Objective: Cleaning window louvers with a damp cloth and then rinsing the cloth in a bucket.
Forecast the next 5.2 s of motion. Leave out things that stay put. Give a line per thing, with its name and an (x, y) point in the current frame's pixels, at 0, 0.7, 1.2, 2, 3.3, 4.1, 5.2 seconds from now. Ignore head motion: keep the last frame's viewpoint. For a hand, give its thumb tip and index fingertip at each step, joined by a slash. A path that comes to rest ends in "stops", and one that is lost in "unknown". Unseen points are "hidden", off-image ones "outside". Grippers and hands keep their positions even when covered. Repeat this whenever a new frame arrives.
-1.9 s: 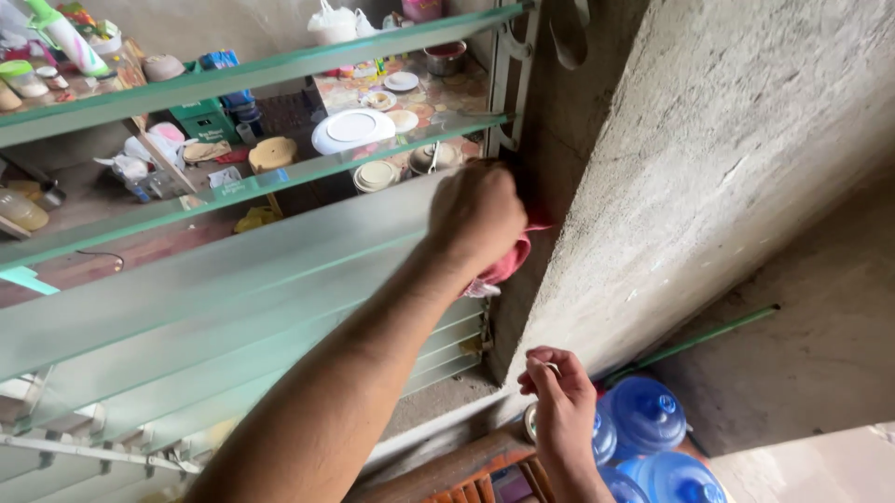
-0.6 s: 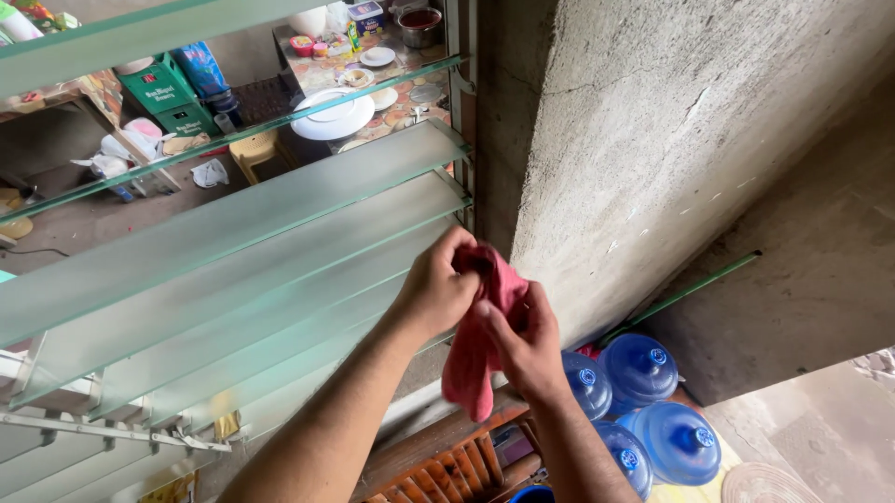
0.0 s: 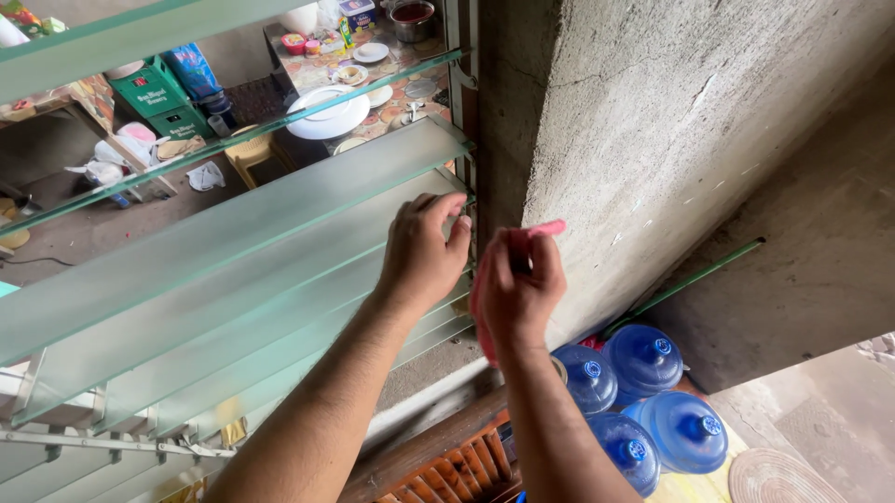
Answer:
red cloth: (501, 279) (468, 275) (460, 274) (462, 272) (480, 307) (464, 272) (469, 269)
left hand: (466, 222)/(461, 200) (462, 185)/(447, 171) (460, 183)/(455, 176) (457, 194)/(459, 188) (475, 190)/(461, 186) (466, 186)/(469, 175) (475, 192)/(472, 178)
right hand: (502, 238)/(505, 243) (489, 239)/(493, 201) (471, 202)/(485, 159) (488, 233)/(490, 216) (510, 220)/(512, 251) (462, 197)/(459, 203) (459, 192)/(466, 180)

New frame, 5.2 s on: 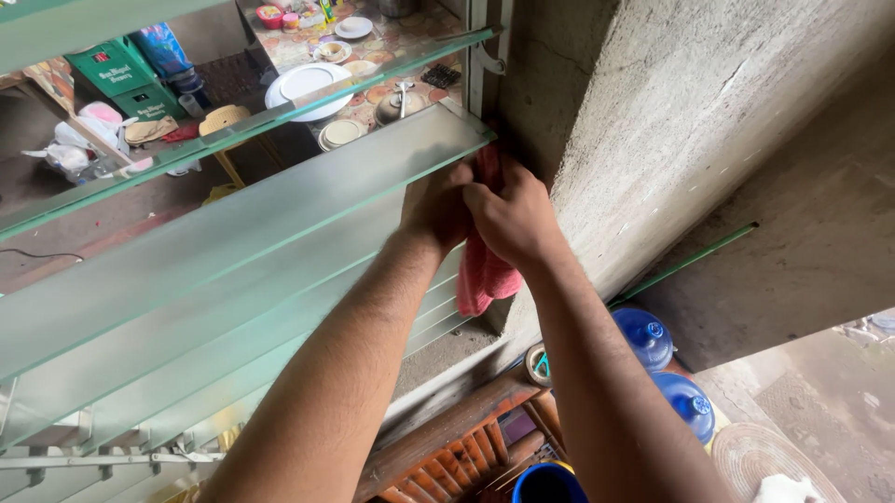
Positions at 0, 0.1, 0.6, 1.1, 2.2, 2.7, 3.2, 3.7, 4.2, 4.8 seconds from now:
red cloth: (484, 265) (484, 258) (501, 267) (503, 314) (516, 179) (506, 158) (524, 183) (508, 158) (515, 170) (515, 173)
left hand: (487, 184)/(483, 170) (488, 185)/(485, 165) (482, 193)/(479, 194) (510, 231)/(515, 225) (475, 182)/(466, 165) (487, 183)/(479, 164) (479, 170)/(472, 164) (485, 184)/(478, 157) (471, 197)/(473, 156) (469, 200)/(475, 157)
right hand: (475, 185)/(480, 172) (483, 192)/(486, 167) (528, 257)/(523, 224) (528, 272)/(527, 234) (467, 206)/(492, 149) (472, 193)/(495, 136) (511, 210)/(527, 173) (472, 186)/(496, 190) (482, 190)/(485, 175) (480, 184)/(492, 152)

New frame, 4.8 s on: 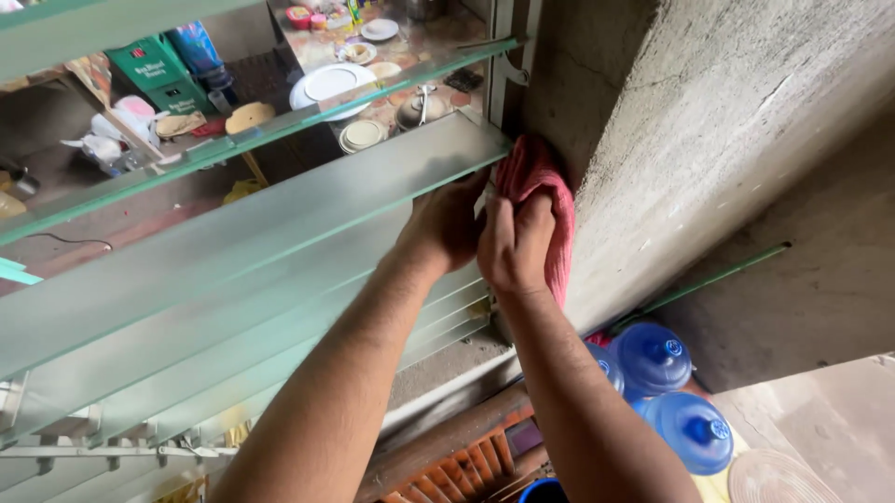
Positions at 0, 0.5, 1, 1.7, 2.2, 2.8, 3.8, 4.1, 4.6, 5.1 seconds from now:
red cloth: (540, 179) (534, 176) (532, 169) (535, 182) (527, 246) (524, 192) (535, 200) (548, 180) (541, 194) (522, 301)
left hand: (490, 206)/(497, 160) (489, 203)/(495, 162) (486, 206)/(482, 159) (488, 207)/(483, 160) (498, 183)/(473, 170) (487, 198)/(481, 171) (479, 210)/(475, 174) (484, 206)/(475, 175) (467, 192)/(475, 173) (468, 192)/(472, 180)
right hand: (502, 189)/(516, 155) (488, 197)/(500, 180) (492, 182)/(492, 167) (507, 186)/(508, 162) (500, 250)/(513, 214) (472, 208)/(486, 194) (507, 189)/(504, 160) (542, 188)/(550, 161) (498, 193)/(490, 224) (543, 303)/(541, 276)

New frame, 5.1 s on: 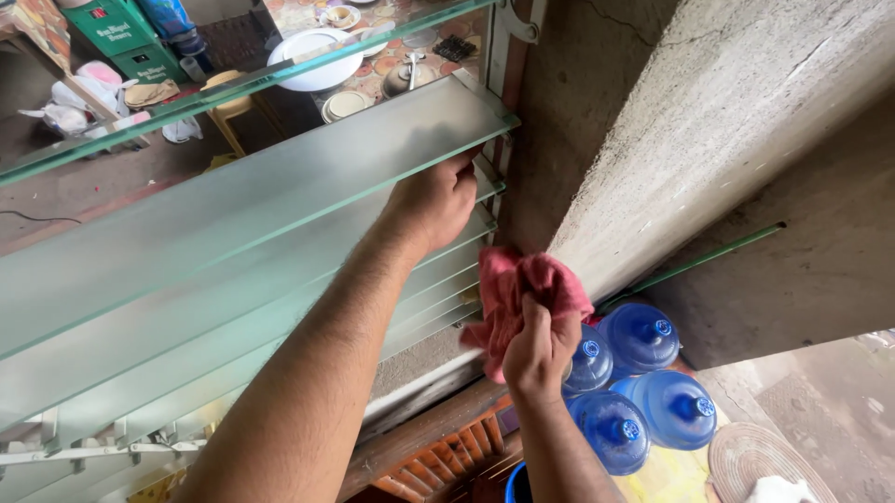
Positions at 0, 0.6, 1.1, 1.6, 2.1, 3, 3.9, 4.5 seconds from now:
red cloth: (520, 296) (521, 350) (556, 341) (502, 348) (431, 293) (365, 227) hidden hidden
left hand: (467, 179)/(471, 167) (472, 172)/(473, 159) (539, 305)/(533, 281) (475, 327)/(440, 324) (424, 197)/(438, 216) (287, 101)/(306, 96) unknown
right hand: (542, 299)/(541, 271) (539, 289)/(525, 287) (568, 292)/(553, 288) (537, 363)/(523, 343) outside outside unknown

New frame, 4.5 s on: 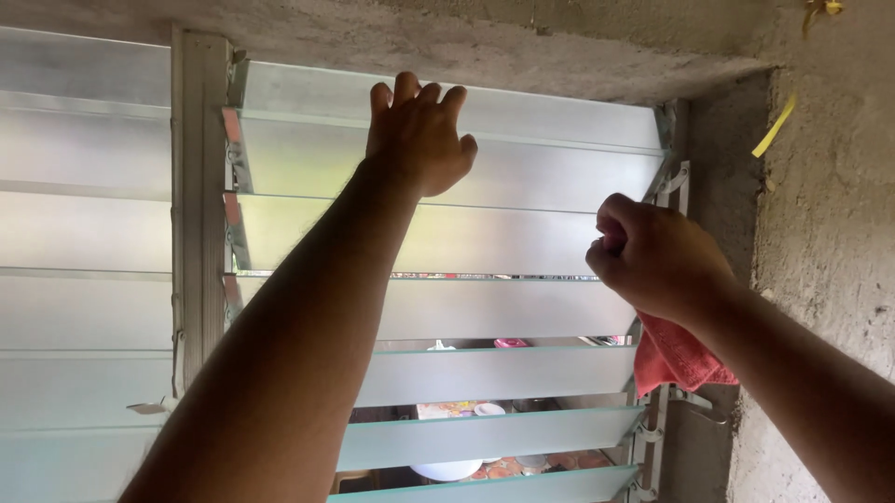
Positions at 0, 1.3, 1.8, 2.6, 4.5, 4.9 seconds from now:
red cloth: (674, 356) outside outside (561, 255) outside (826, 399)
upper set of frosted glass louvers: (441, 310) (374, 278) (371, 304) (391, 300) (420, 291) (425, 296)
single loose frosted glass slat: (450, 112) (523, 66) (523, 66) (402, 125) hidden (393, 66)
metal louver lever handle: (695, 401) (673, 373) (664, 397) (645, 443) (650, 407) (657, 364)
left hand: (463, 143)/(453, 91) (568, 313)/(568, 294) (474, 159)/(475, 149) (388, 136)/(384, 125) unknown
right hand: (599, 246)/(611, 232) (696, 407)/(714, 425) (641, 410)/(643, 408) (481, 145)/(483, 137) (673, 448)/(674, 439) (682, 334)/(688, 333)

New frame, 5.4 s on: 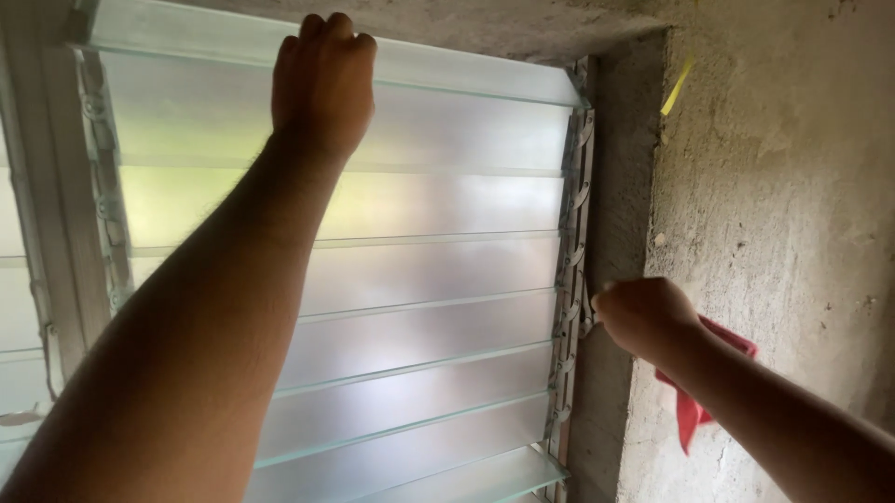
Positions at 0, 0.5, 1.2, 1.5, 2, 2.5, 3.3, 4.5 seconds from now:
red cloth: (706, 374) (682, 338) outside outside outside outside outside outside
upper set of frosted glass louvers: (357, 279) (370, 421) stops
single loose frosted glass slat: (343, 56) (364, 89) hidden hidden hidden hidden hidden hidden
left hand: (351, 72)/(356, 74) (409, 136)/(390, 145) outside outside outside outside outside outside
right hand: (616, 320)/(625, 317) (598, 298)/(598, 300) outside outside outside outside outside outside

